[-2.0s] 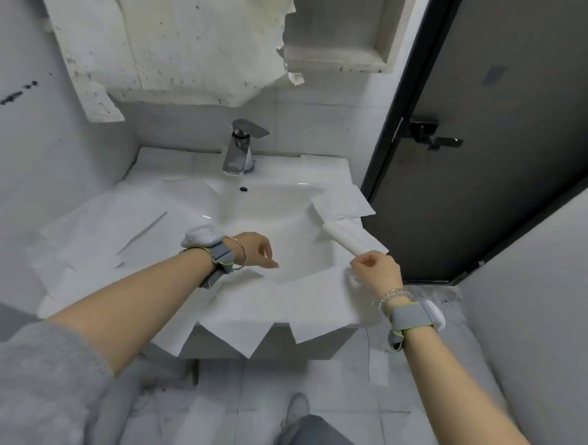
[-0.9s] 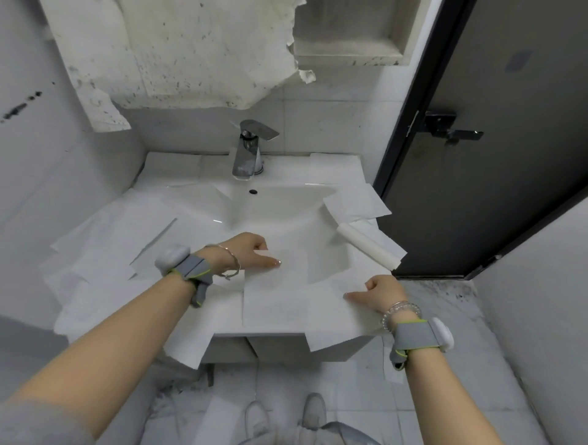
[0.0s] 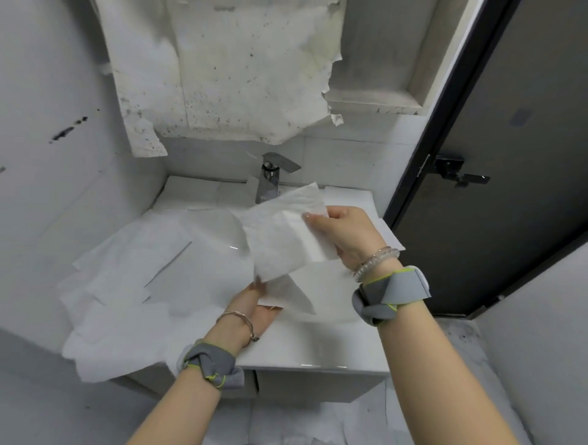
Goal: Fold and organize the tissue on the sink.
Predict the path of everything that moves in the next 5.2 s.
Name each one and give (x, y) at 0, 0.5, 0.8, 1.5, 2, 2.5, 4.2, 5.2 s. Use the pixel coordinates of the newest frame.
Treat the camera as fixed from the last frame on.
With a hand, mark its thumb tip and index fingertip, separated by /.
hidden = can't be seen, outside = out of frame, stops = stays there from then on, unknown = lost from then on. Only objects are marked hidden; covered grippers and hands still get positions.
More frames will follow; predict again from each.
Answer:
white square tissue: (285, 231) (281, 263) (281, 267) (302, 282) (312, 268) (285, 264) (279, 290) hidden
white square tissue: (388, 237) (388, 237) (388, 237) (388, 237) (388, 237) (369, 237) (249, 246) (300, 349)
left hand: (270, 278)/(277, 272) (255, 259)/(275, 251) (258, 261)/(280, 253) (286, 263)/(293, 266) (301, 258)/(306, 260) (286, 252)/(293, 255) (245, 270)/(256, 258) (283, 337)/(279, 345)
right hand: (303, 217)/(302, 222) (302, 250)/(302, 256) (304, 253)/(300, 258) (314, 261)/(316, 260) (333, 242)/(332, 235) (389, 218)/(395, 223) (271, 225)/(286, 232) (322, 329)/(331, 319)

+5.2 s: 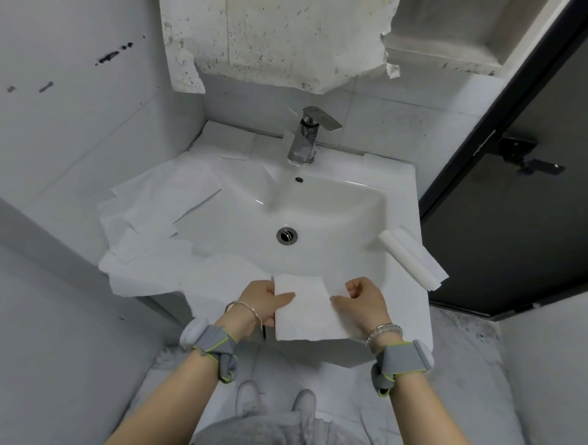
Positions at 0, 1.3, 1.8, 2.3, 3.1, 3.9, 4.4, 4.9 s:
white square tissue: (219, 283) (238, 267) (303, 232) (294, 214) (289, 214) (264, 224) stops
white square tissue: (390, 170) (390, 170) (390, 170) (390, 170) (390, 170) (390, 170) (376, 167) (365, 183)
left hand: (294, 294)/(289, 301) (235, 256)/(234, 259) (293, 216)/(293, 219) (285, 203)/(286, 203) (278, 205)/(278, 206) (253, 214)/(253, 215) (253, 214)/(253, 214) (255, 218)/(234, 210)
right hand: (334, 295)/(345, 287) (331, 291)/(333, 261) (387, 189)/(392, 194) (402, 187)/(416, 198) (390, 180)/(414, 189) unknown

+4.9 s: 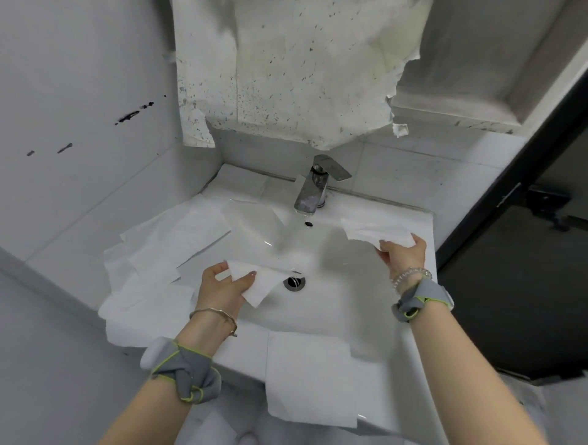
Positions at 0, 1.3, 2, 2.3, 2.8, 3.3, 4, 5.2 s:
white square tissue: (260, 280) (282, 313) (302, 332) hidden hidden hidden hidden hidden
white square tissue: (377, 233) (303, 265) (316, 284) (312, 292) (300, 281) (302, 367) (306, 380) (291, 388)
left hand: (254, 273)/(234, 261) (280, 281)/(294, 277) (300, 290)/(314, 280) (285, 273)/(317, 277) (289, 271)/(307, 268) (290, 346)/(286, 351) (286, 364)/(260, 390) (160, 317)/(160, 338)
right hand: (378, 245)/(397, 234) (340, 259)/(330, 247) (343, 282)/(339, 272) (339, 286)/(335, 277) (359, 293)/(320, 295) (338, 344)/(341, 340) (334, 350)/(349, 348) (274, 302)/(272, 306)

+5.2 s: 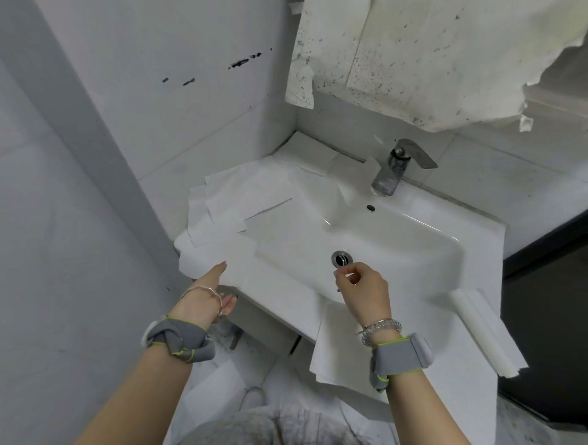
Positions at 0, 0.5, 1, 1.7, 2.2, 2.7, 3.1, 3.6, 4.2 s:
white square tissue: (216, 257) (216, 257) (200, 257) (188, 256) (183, 257) (218, 247) (312, 260) (417, 342) (360, 353)
white square tissue: (216, 213) (216, 213) (216, 213) (211, 216) (223, 187) (321, 236) (402, 270) (486, 307) (462, 316)
left hand: (229, 260)/(221, 279) (223, 263)/(220, 271) (199, 271)/(194, 272) (166, 250)/(170, 263) (181, 242)/(180, 240) (228, 233)/(222, 241) (323, 254)/(313, 257) (415, 309)/(408, 307) (363, 317)/(355, 311)
right hand: (339, 271)/(336, 275) (303, 241)/(297, 245) (254, 218)/(253, 226) (236, 217)/(241, 219) (243, 163)/(244, 169) (345, 214)/(341, 215) (430, 261)/(429, 260) (508, 308)/(515, 316) (494, 308)/(489, 306)

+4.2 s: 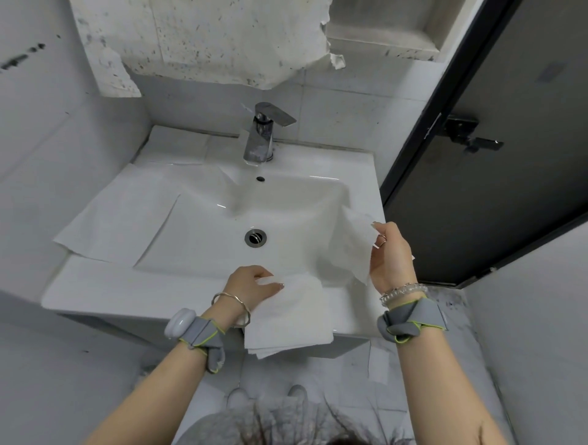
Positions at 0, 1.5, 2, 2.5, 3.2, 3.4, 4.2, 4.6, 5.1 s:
white square tissue: (289, 314) (302, 342) hidden hidden hidden hidden hidden hidden hidden
white square tissue: (354, 243) (288, 311) (288, 314) (288, 305) stops
large white tissue sheet: (124, 216) (124, 216) (124, 216) (124, 216) (111, 210) (120, 203) (81, 200) (101, 209) (165, 230)
white rectangular tissue sheet: (175, 146) (175, 146) (175, 146) (175, 146) (175, 146) (175, 146) (171, 148) (163, 160) (279, 220)
left hand: (281, 282)/(273, 280) (259, 287)/(235, 290) (249, 291)/(228, 285) (142, 254)/(140, 258) (87, 240)/(91, 243) (93, 222)/(92, 229) (80, 182)/(81, 186) (99, 191)/(101, 194) (175, 204)/(143, 217)
right hand: (371, 226)/(368, 226) (305, 272)/(307, 275) (306, 281)/(311, 279) (261, 241)/(261, 244) (154, 212)/(158, 217) (168, 185)/(171, 191) (203, 158)/(200, 155) (187, 155)/(190, 159) (293, 212)/(296, 218)

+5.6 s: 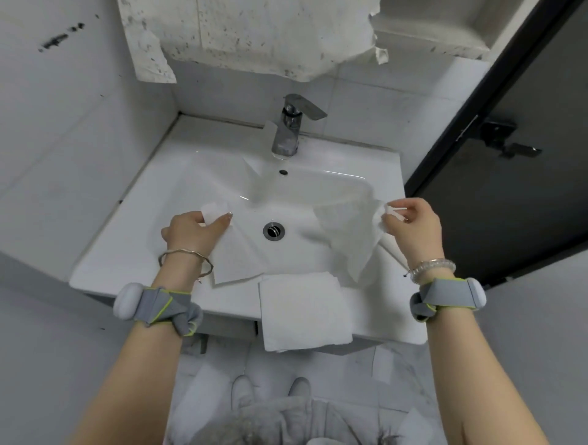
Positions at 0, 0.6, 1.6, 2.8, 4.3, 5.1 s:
large white tissue sheet: (231, 250) (237, 258) (227, 232) (220, 239) (312, 223) (299, 266)
white rectangular tissue sheet: (352, 234) (349, 224) (323, 315) (303, 298) (311, 330) (311, 330)
left hand: (237, 211)/(225, 228) (232, 221)/(227, 231) (228, 192)/(214, 207) (221, 199)/(204, 213) (299, 160)/(310, 163) (313, 230)/(299, 230)
right hand: (385, 214)/(387, 206) (324, 191)/(326, 182) (261, 233)/(258, 226) (264, 236)/(261, 234) (362, 191)/(324, 209) (319, 242)/(290, 242)

